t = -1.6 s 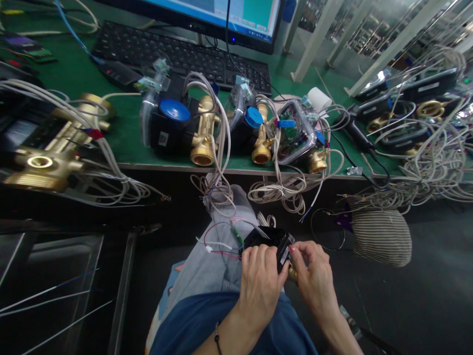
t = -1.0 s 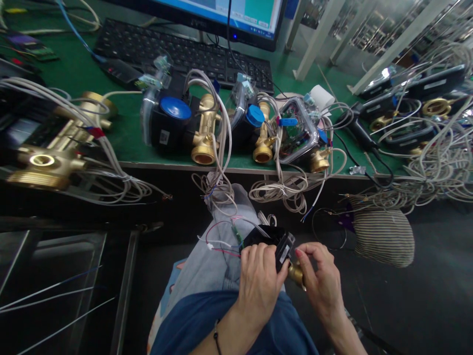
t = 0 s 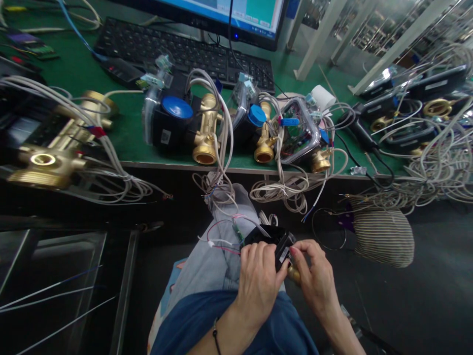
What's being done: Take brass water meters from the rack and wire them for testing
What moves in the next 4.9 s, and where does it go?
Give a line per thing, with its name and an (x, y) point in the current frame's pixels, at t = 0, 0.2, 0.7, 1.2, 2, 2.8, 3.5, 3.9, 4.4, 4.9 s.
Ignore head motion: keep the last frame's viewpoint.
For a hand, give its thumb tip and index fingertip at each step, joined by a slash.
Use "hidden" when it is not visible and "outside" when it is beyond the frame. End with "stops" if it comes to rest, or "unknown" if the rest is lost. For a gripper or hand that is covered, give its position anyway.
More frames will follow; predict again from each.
brass water meter with black housing and red cable tag: (272, 250) (271, 250) (272, 251) (264, 264) hidden (243, 257) stops
small white barcode sticker: (284, 254) (283, 254) (283, 259) (265, 245) (231, 218) (180, 172) (237, 140) (233, 140) hidden hidden
left hand: (282, 258)/(278, 255) (282, 258)/(277, 255) (282, 264)/(277, 258) (260, 283)/(253, 275) unknown
right hand: (296, 251)/(293, 252) (289, 254)/(291, 247) (291, 255)/(291, 260) (296, 306)/(295, 316) (237, 214)/(239, 218) (195, 172)/(194, 173) (247, 140)/(245, 139) (245, 139)/(241, 139) (242, 136)/(241, 137) (243, 135)/(242, 136)

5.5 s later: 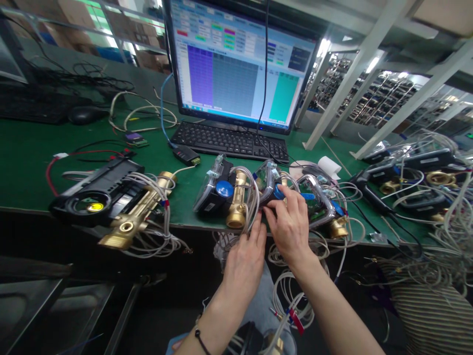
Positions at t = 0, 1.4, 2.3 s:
brass water meter with black housing and red cable tag: (259, 340) (259, 340) outside
left hand: (253, 246)/(264, 224) (251, 257)/(261, 231) outside/(238, 348)
right hand: (269, 208)/(270, 207) (265, 208)/(264, 185) (280, 204)/(266, 185)

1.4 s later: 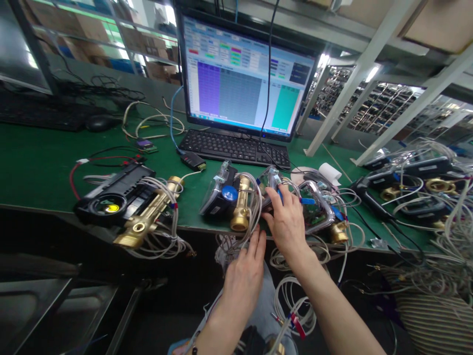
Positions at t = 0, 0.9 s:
brass water meter with black housing and red cable tag: (260, 343) outside
left hand: (254, 259)/(263, 234) outside/(240, 349)
right hand: (267, 212)/(267, 189) (282, 208)/(268, 189)

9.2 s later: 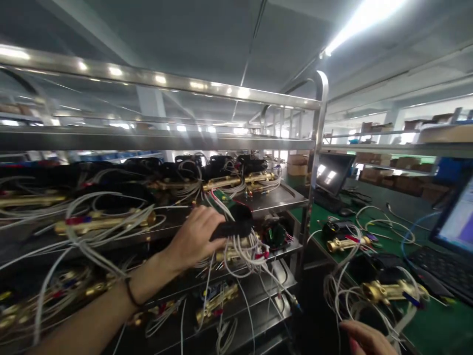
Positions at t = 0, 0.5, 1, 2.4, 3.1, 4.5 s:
brass water meter with black housing and green circuit board: (235, 227) (218, 273) (199, 277) (287, 311) outside outside
brass water meter with black housing and looped cables: (112, 213) (112, 213) (112, 213) (109, 191) hidden hidden
left hand: (224, 231)/(222, 225) (202, 280)/(205, 273) (187, 289)/(193, 259) (128, 181)/(121, 174) outside outside

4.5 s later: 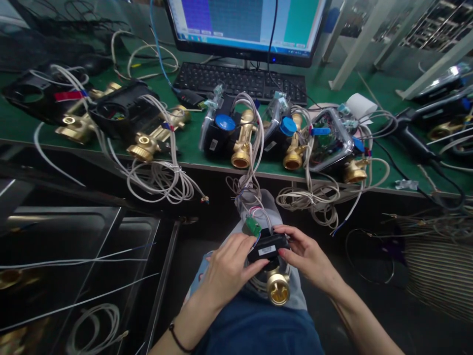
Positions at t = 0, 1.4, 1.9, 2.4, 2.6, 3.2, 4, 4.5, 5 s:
brass water meter with black housing and green circuit board: (269, 256) (279, 259) (282, 257) (285, 259) (287, 260) (287, 259) (276, 256) stops
left hand: (265, 260)/(259, 242) (278, 262)/(268, 248) (286, 266)/(276, 252) (290, 268)/(282, 254) (291, 268)/(283, 257) (292, 269)/(283, 258) (273, 258)/(266, 243) stops
right hand: (280, 251)/(275, 232) (290, 252)/(291, 249) (295, 254)/(292, 255) (302, 255)/(298, 260) (307, 259)/(301, 258) (303, 259)/(297, 258) (288, 248)/(284, 232) (284, 249)/(285, 235) (281, 250)/(284, 236)

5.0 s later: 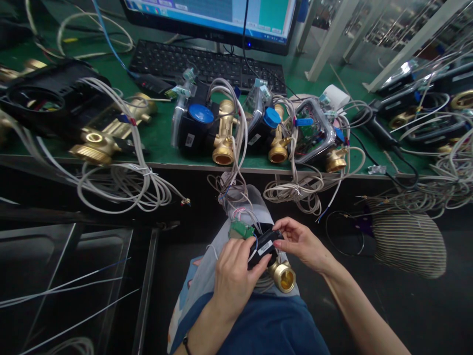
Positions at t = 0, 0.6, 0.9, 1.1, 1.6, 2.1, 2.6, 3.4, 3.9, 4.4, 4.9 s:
brass water meter with black housing and green circuit board: (266, 252) (266, 253) (267, 253) (268, 253) (269, 251) (274, 249) stops
left hand: (265, 254)/(257, 240) (265, 254)/(257, 240) (266, 254)/(258, 240) (267, 254)/(258, 242) (268, 253)/(260, 240) (277, 254)/(268, 243) (283, 256)/(273, 245) (285, 258)/(277, 249) (285, 256)/(276, 246) (284, 257)/(275, 246) (281, 254)/(273, 244)
right hand: (274, 245)/(275, 230) (275, 247)/(274, 231) (275, 246)/(275, 231) (276, 246)/(275, 231) (276, 242)/(276, 228) (286, 243)/(285, 243) (288, 246)/(287, 247) (292, 246)/(289, 253) (292, 249)/(291, 247) (290, 245)/(288, 250) (288, 248)/(289, 246)

